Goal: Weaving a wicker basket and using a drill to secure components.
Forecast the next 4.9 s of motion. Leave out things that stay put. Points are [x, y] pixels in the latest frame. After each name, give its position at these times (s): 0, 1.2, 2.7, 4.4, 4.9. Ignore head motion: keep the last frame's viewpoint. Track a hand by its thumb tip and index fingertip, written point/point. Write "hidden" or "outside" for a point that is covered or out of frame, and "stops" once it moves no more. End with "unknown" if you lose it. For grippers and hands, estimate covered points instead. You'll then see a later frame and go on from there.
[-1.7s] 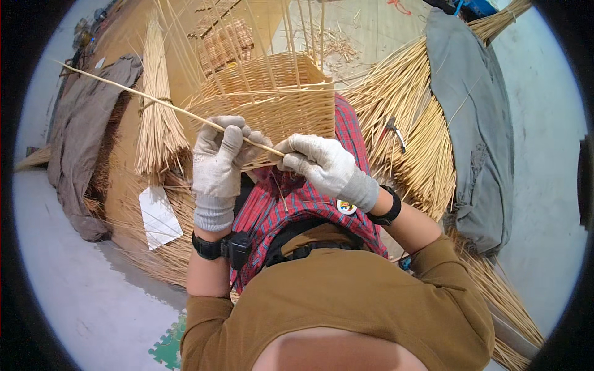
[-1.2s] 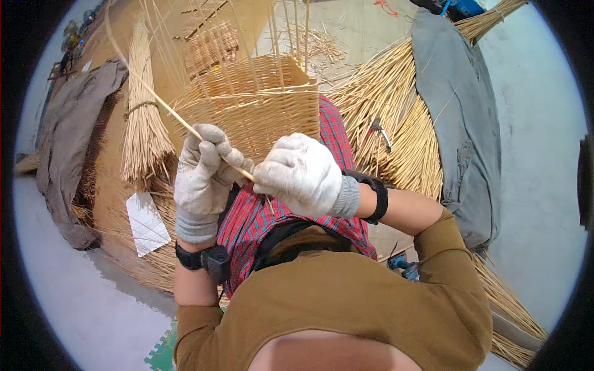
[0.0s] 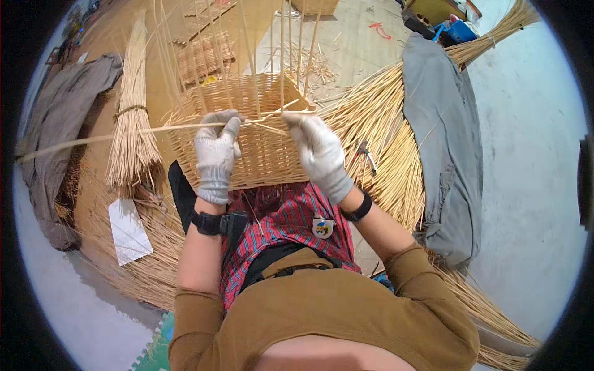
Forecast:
long wicker strand: [153, 130] [257, 101] [370, 102] [204, 193] [304, 82]
left hand: [235, 117]/[233, 116] [248, 93]/[242, 83] [280, 117]/[284, 88] [287, 115]/[279, 95] [313, 60]/[314, 42]
right hand: [292, 131]/[286, 113] [263, 121]/[267, 110] [329, 101]/[326, 98] [289, 98]/[293, 80] [290, 94]/[299, 86]

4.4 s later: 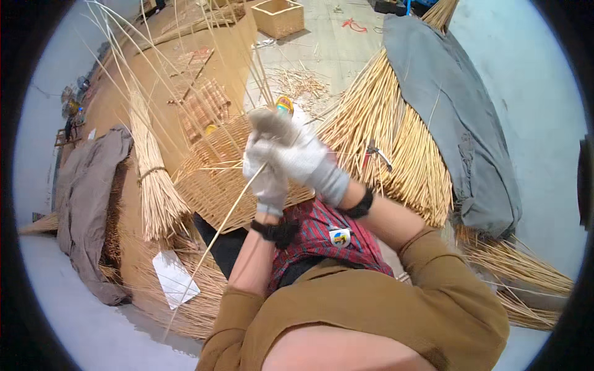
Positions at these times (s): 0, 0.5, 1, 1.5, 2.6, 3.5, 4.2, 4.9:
unfinished wicker basket with upright stakes: [237, 172] [246, 175] [244, 175] [271, 182] [252, 184] stops
long wicker strand: [218, 232] [279, 112] [252, 162] [286, 173] hidden hidden hidden hidden
left hand: [270, 148]/[258, 133] [276, 90]/[271, 74] [290, 147]/[276, 132] [245, 208]/[236, 190] [216, 168]/[215, 181] [254, 141]/[256, 145] [254, 148]/[250, 149] [261, 152]/[245, 136]
right hand: [259, 136]/[262, 117] [271, 126]/[278, 116] [276, 126]/[289, 124] [341, 142]/[337, 136] [206, 121]/[205, 93] [271, 127]/[274, 115] [220, 109]/[211, 126] [274, 155]/[266, 138]

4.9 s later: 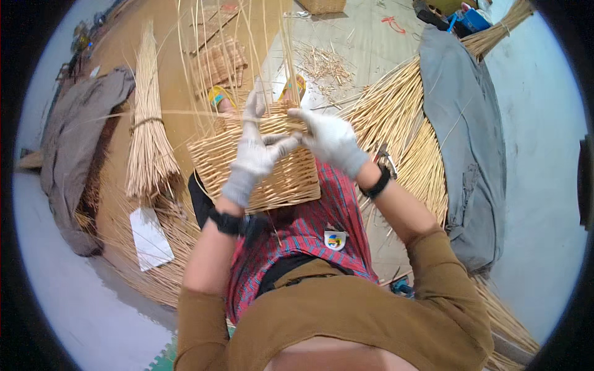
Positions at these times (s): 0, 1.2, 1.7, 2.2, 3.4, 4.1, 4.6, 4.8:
long wicker strand: hidden hidden [183, 209] [171, 227] [137, 245] [232, 284] [225, 231] [176, 220]
small white tape measure: [335, 240] [293, 212] [296, 218] [293, 217] hidden hidden [344, 242] [344, 242]
left hand: [285, 132]/[270, 109] [270, 202]/[266, 204] [185, 212]/[196, 205] [182, 229]/[190, 223] [188, 228]/[192, 219] [239, 244]/[243, 240] [246, 214]/[249, 212] [176, 215]/[183, 200]
right hand: [297, 138]/[293, 117] [292, 224]/[292, 209] [289, 197]/[285, 208] [290, 200]/[289, 206] [265, 204]/[260, 182] [276, 163]/[265, 177] [327, 108]/[312, 110] [372, 102]/[361, 99]

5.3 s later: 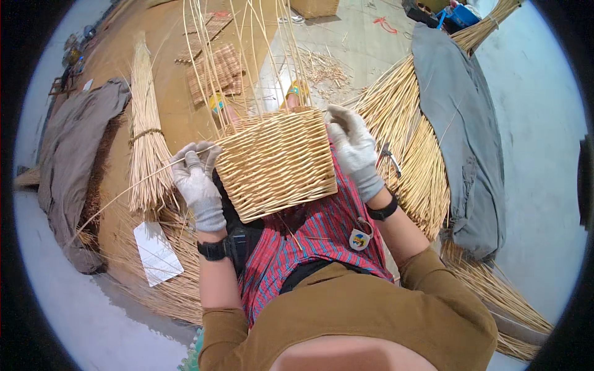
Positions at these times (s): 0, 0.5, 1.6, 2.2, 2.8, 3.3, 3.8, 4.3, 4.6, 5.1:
unfinished wicker basket with upright stakes: [277, 162] [272, 164] [285, 162] [267, 176] [257, 165] [265, 160] stops
long wicker strand: [139, 184] [224, 85] hidden [256, 143] [235, 183] [206, 173] [178, 162] [229, 150] [261, 144] [310, 136]
left hand: [189, 152]/[192, 147] [215, 72]/[210, 55] [213, 134]/[217, 135] [212, 218]/[209, 203] [208, 195]/[182, 188] [298, 106]/[283, 70] [262, 149]/[257, 138] [256, 136]/[258, 119] [275, 125]/[270, 118] [274, 120]/[264, 117]
right hand: [330, 126]/[329, 109] [263, 154]/[257, 116] [212, 143]/[225, 142] [306, 126]/[309, 127] [318, 145]/[317, 142] [317, 132]/[314, 130] [314, 141]/[312, 132] [273, 141]/[273, 124] [280, 136]/[278, 109] [331, 131]/[325, 124]

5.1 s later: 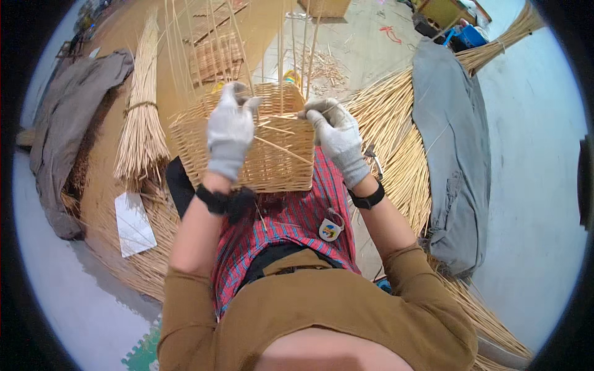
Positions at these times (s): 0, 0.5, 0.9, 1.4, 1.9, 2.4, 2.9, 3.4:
unfinished wicker basket with upright stakes: [246, 141] [244, 141] [246, 141] [245, 140] [243, 140] [247, 144] [250, 133] [262, 129]
left hand: [257, 96]/[250, 93] [280, 111]/[278, 98] [253, 95]/[243, 86] [243, 111]/[241, 107] [242, 110]/[237, 97] [257, 106]/[253, 91] [258, 107]/[258, 92] [303, 129]/[304, 113]
right hand: [311, 113]/[306, 107] [276, 92]/[278, 89] [285, 103]/[269, 85] [283, 99]/[282, 72] [250, 119]/[258, 103] [260, 116]/[265, 98] [320, 109]/[314, 108] [312, 110]/[310, 110]

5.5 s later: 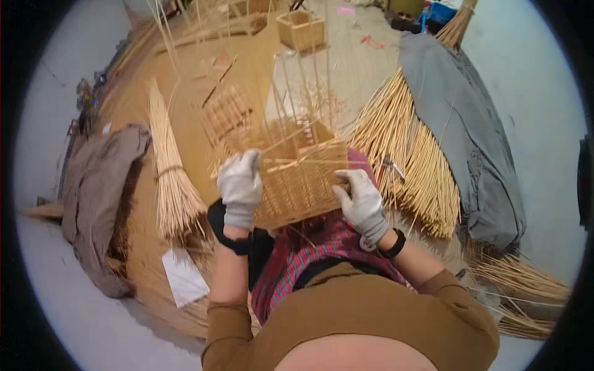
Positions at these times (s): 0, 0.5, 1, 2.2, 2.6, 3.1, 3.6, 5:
unfinished wicker basket with upright stakes: [288, 176] [282, 176] [279, 170] [278, 170] [280, 167] [277, 163] [276, 162] [283, 162]
left hand: [254, 166]/[256, 157] [256, 166]/[254, 136] [276, 158]/[294, 131] [263, 156]/[279, 138] [308, 142]/[313, 129] [313, 138]/[315, 134] [311, 139]/[315, 133] [316, 146]/[320, 133]
right hand: [337, 190]/[342, 167] [260, 105]/[259, 76] [317, 112]/[316, 107] [329, 119]/[328, 106] [335, 135]/[338, 131] [332, 148]/[329, 135] [325, 166]/[317, 150] [328, 132]/[325, 132]

